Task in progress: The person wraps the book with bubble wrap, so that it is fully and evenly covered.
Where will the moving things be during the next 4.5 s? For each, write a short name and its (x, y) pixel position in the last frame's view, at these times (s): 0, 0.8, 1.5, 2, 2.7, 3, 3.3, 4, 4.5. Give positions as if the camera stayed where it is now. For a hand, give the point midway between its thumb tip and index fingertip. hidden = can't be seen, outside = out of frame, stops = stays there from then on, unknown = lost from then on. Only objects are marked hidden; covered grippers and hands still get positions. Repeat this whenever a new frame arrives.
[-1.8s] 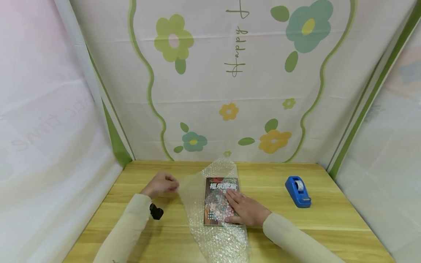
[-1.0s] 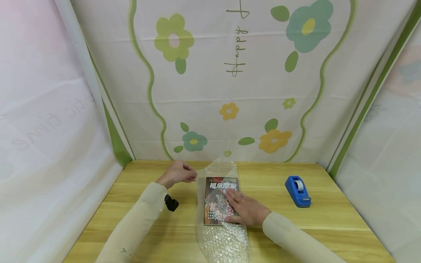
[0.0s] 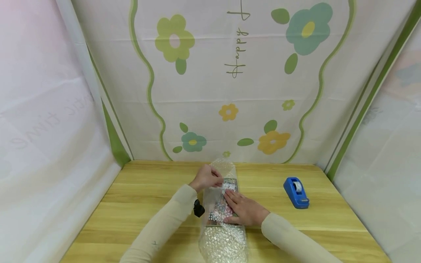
left hand: (223, 182) (228, 190) (220, 192) (212, 197) (212, 201) (213, 203) stops

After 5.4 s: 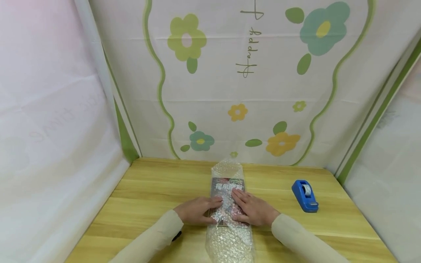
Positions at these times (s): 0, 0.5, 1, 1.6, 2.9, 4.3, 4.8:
left hand: (220, 215) (220, 216) (218, 218) (221, 212) (228, 205) stops
right hand: (232, 207) (234, 211) (236, 215) (236, 216) (239, 257) outside (238, 249)

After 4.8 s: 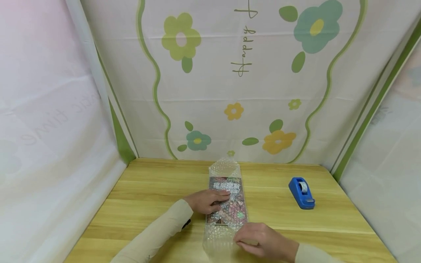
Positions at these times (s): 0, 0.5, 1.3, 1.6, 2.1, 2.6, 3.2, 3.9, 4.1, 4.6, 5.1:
clear bubble wrap sheet: (226, 207) (226, 201) (226, 195) stops
left hand: (226, 204) (225, 203) (227, 205) (226, 205) (224, 196) (223, 194) (216, 202) (217, 201) (216, 202) (213, 206) (211, 208)
right hand: (236, 247) (237, 219) (236, 198) (237, 197) (237, 195) (236, 196) (236, 197) stops

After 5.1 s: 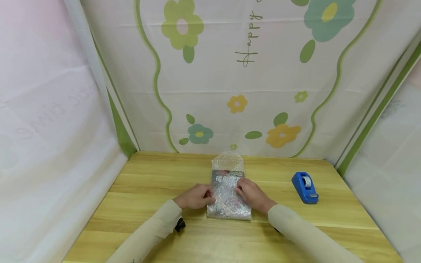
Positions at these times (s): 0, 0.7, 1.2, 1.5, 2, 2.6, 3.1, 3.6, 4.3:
left hand: (213, 203) (217, 198) (231, 201) (232, 201) unknown
right hand: (236, 193) (236, 192) (236, 192) (236, 192) (235, 197) (234, 206) (234, 206) (234, 205) (242, 175)

